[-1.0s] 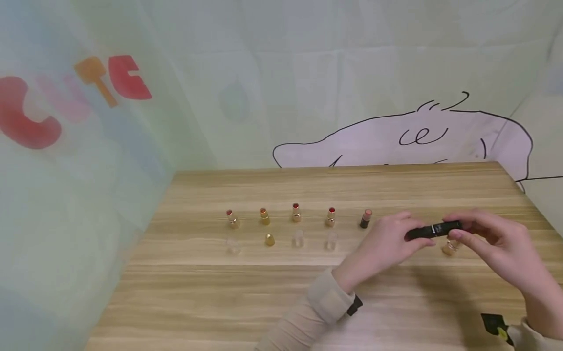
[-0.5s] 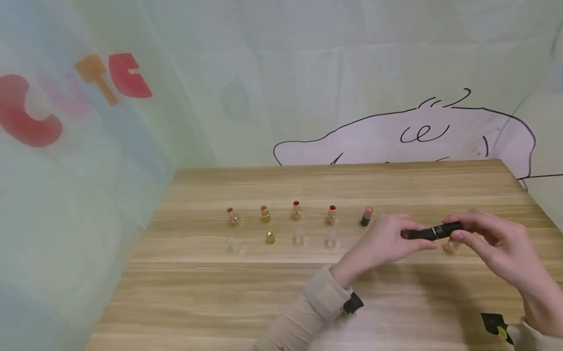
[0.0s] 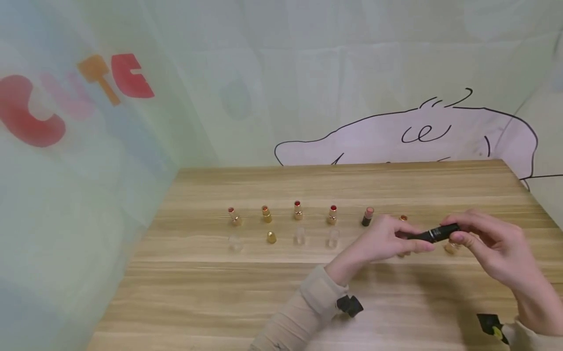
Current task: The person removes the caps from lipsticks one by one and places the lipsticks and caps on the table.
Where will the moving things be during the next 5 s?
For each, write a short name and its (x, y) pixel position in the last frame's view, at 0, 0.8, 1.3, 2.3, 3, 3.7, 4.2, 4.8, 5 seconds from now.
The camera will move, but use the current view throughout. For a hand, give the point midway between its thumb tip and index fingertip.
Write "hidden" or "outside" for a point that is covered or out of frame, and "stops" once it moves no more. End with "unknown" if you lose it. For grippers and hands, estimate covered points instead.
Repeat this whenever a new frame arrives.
black lipstick with silver tube: (421, 237) (428, 238) (424, 238) (434, 224) (438, 233) stops
black lipstick cap: (444, 232) (449, 235) (452, 241) (458, 251) (440, 257) stops
left hand: (416, 244) (418, 245) (405, 249) (429, 227) (419, 237) stops

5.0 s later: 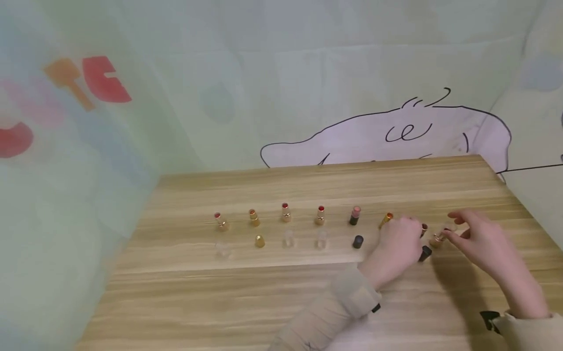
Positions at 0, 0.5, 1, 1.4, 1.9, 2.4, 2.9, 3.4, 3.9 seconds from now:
rose-gold lipstick: (439, 238) (439, 237) (440, 237) (446, 238) (456, 237) (457, 239) (465, 241) (474, 236) (472, 236)
clear lipstick cap: (447, 232) (451, 231) (452, 232) (463, 232) (479, 234) (482, 235) (513, 238) (509, 262) (488, 271)
left hand: (403, 238) (415, 243) (420, 245) (428, 242) (442, 242) (437, 240) (441, 246) (452, 243) (451, 243)
right hand: (432, 222) (428, 226) (429, 229) (439, 230) (454, 229) (455, 229) (485, 230) (477, 258) (459, 268)

